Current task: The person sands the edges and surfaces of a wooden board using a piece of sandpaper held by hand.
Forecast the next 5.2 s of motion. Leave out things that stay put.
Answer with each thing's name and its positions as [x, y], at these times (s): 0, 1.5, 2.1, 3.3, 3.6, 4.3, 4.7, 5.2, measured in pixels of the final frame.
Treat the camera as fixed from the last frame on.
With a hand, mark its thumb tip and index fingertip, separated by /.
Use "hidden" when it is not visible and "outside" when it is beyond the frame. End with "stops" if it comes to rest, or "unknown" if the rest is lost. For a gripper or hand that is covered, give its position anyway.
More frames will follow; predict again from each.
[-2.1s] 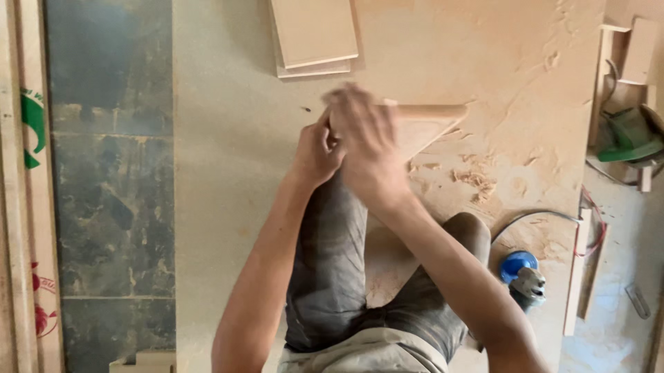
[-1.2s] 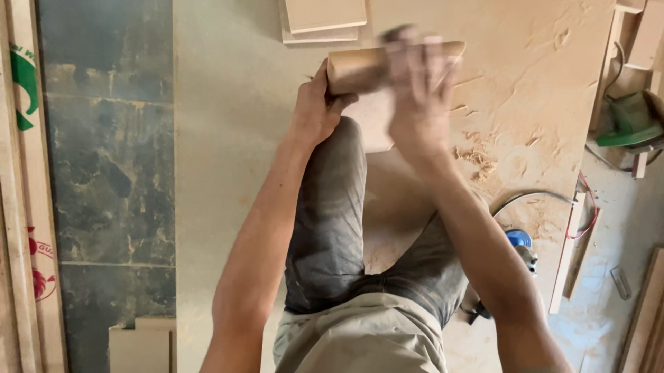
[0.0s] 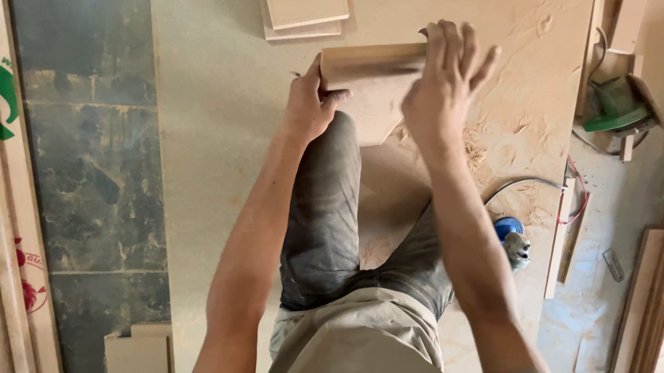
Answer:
wooden board with rounded edges: [376, 89] [367, 74] [366, 71] [378, 76] [379, 76] [366, 73] [369, 87] [377, 83]
dark brown sandpaper piece: [430, 35] [432, 19] [446, 21] [408, 18] [409, 14] [419, 16] [437, 24] [493, 27]
left hand: [346, 94]/[329, 53] [344, 79]/[324, 54] [341, 82]/[325, 49] [343, 81]/[332, 50] [349, 75]/[333, 40] [349, 79]/[332, 50] [347, 84]/[330, 52] [349, 83]/[333, 45]
right hand: [435, 74]/[436, 22] [403, 88]/[438, 31] [383, 62]/[434, 29] [334, 73]/[400, 30] [331, 72]/[402, 32] [363, 61]/[418, 13] [430, 53]/[430, 17] [499, 64]/[493, 24]

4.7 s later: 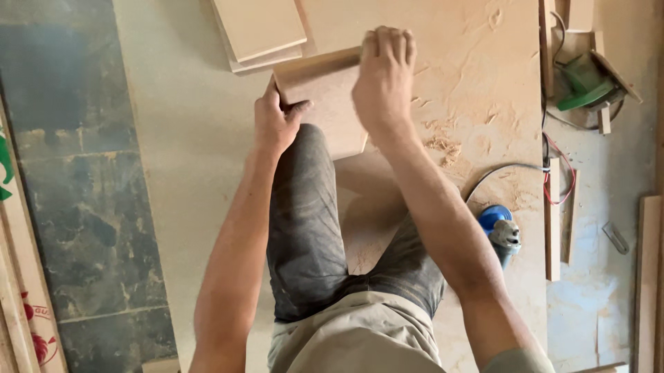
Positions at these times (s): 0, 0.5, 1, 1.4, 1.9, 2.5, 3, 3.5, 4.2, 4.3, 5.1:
wooden board with rounded edges: [330, 102] [336, 97] [340, 98] [337, 94] [335, 94] [330, 94] [329, 95] [332, 93] [331, 86] [342, 84] [321, 98]
dark brown sandpaper piece: [378, 35] [429, 30] [413, 30] [451, 42] [440, 30] hidden hidden [411, 39] [317, 44] [286, 51] [335, 44]
left hand: [308, 102]/[287, 75] [309, 100]/[288, 68] [309, 103]/[292, 74] [304, 100]/[290, 67] [299, 98]/[283, 62] [305, 101]/[285, 74] [307, 103]/[290, 78] [305, 100]/[290, 74] [307, 98]/[287, 69] [299, 101]/[286, 70] [300, 94]/[274, 64]
right hand: [377, 63]/[370, 30] [443, 63]/[427, 28] [419, 64]/[414, 21] [454, 84]/[447, 38] [435, 76]/[447, 34] [376, 88]/[367, 38] [375, 82]/[362, 44] [419, 72]/[415, 22] [346, 86]/[320, 52] [321, 92]/[292, 68] [360, 81]/[322, 54]

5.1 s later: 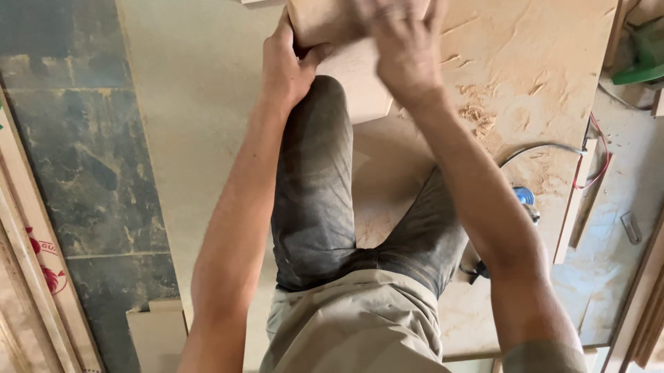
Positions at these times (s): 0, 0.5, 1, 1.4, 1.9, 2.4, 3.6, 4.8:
wooden board with rounded edges: [355, 52] [362, 38] [366, 38] [364, 29] [358, 34] [354, 44] [353, 35] [358, 36]
right hand: [404, 34]/outside [419, 43]/outside outside [393, 18]/outside outside [414, 16]/outside [399, 16]/outside [384, 9]/outside

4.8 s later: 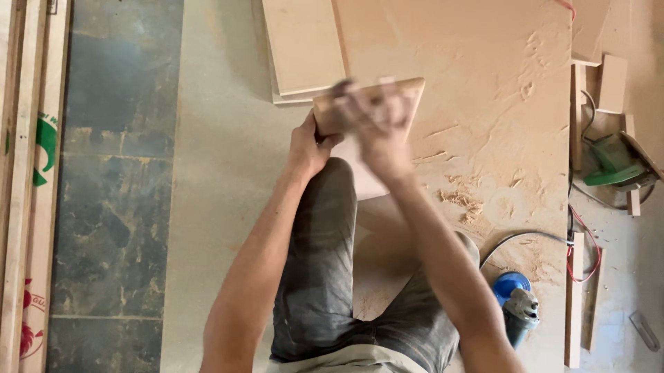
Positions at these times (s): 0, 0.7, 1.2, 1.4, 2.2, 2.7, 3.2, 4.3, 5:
wooden board with rounded edges: [361, 137] [385, 136] [365, 138] [384, 133] [379, 136] [366, 136] [368, 132] [415, 171] [449, 158]
dark brown sandpaper piece: [343, 90] [335, 95] [380, 81] [319, 100] [324, 95] [430, 78] [469, 114] [483, 193] [486, 206]
left hand: [337, 137]/[326, 109] [340, 135]/[332, 110] [341, 139]/[330, 112] [340, 139]/[332, 111] [339, 132]/[330, 107] [338, 139]/[324, 118] [343, 137]/[328, 116] [462, 168]/[465, 154] [409, 148]/[392, 137]
right hand: [379, 119]/[343, 98] [355, 132]/[331, 95] [398, 119]/[375, 88] [363, 133]/[333, 106] [349, 143]/[324, 103] [419, 120]/[413, 82] [463, 137]/[475, 117] [491, 202]/[485, 190] [496, 217]/[489, 207]

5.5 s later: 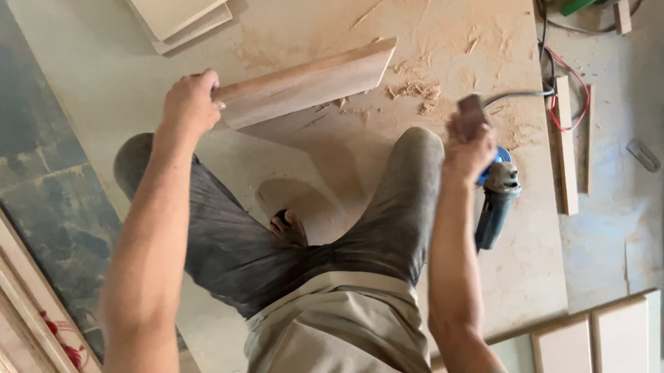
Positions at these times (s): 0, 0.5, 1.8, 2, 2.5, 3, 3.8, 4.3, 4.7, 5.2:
wooden board with rounded edges: [306, 85] [299, 94] [286, 92] [290, 91] [275, 128] [281, 144] [267, 149] [269, 141] stops
dark brown sandpaper piece: [471, 113] [627, 140] [289, 65] [319, 39] [309, 48] [291, 93] [271, 95] [227, 149] [254, 124] [297, 72]
left hand: [225, 105]/[216, 89] [238, 105]/[234, 86] [253, 125]/[240, 115] [257, 127]/[241, 116] [245, 157]/[228, 143] [238, 173]/[213, 160] [236, 182]/[208, 174] [234, 183]/[208, 177] [251, 181]/[228, 172] [253, 169]/[231, 160]
right hand: [489, 128]/[483, 118] [645, 170]/[630, 152] [306, 82]/[279, 61] [329, 61]/[311, 28] [323, 77]/[302, 53] [305, 107]/[274, 94] [288, 128]/[256, 108] [253, 172]/[223, 157] [283, 144]/[254, 129] [317, 98]/[289, 75]

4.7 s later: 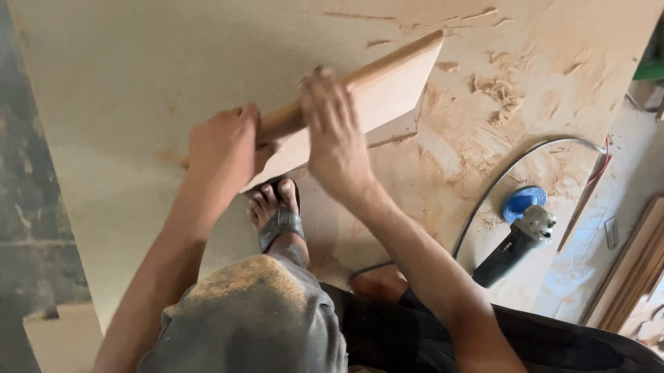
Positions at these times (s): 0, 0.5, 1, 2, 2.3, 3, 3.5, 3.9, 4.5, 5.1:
wooden board with rounded edges: [324, 116] [326, 108] [324, 115] [318, 55] [325, 52] [319, 59] [317, 57] [322, 61] [323, 40] [330, 52]
dark brown sandpaper piece: [316, 77] [410, 30] [353, 56] outside outside outside [339, 3] outside outside outside
left hand: [279, 154]/[250, 129] [286, 137]/[257, 111] [282, 131]/[264, 105] [270, 64]/[252, 31] [266, 60]/[250, 21] [261, 64]/[249, 30] [280, 64]/[255, 25] [275, 73]/[252, 39] [277, 71]/[260, 38] [277, 76]/[266, 53]
right hand: [344, 122]/[315, 84] [415, 78]/[399, 30] [361, 100]/[347, 58] [353, 50]/outside [416, 31]/outside [401, 42]/outside [364, 63]/[350, 9] [402, 43]/outside [376, 57]/outside [396, 48]/outside

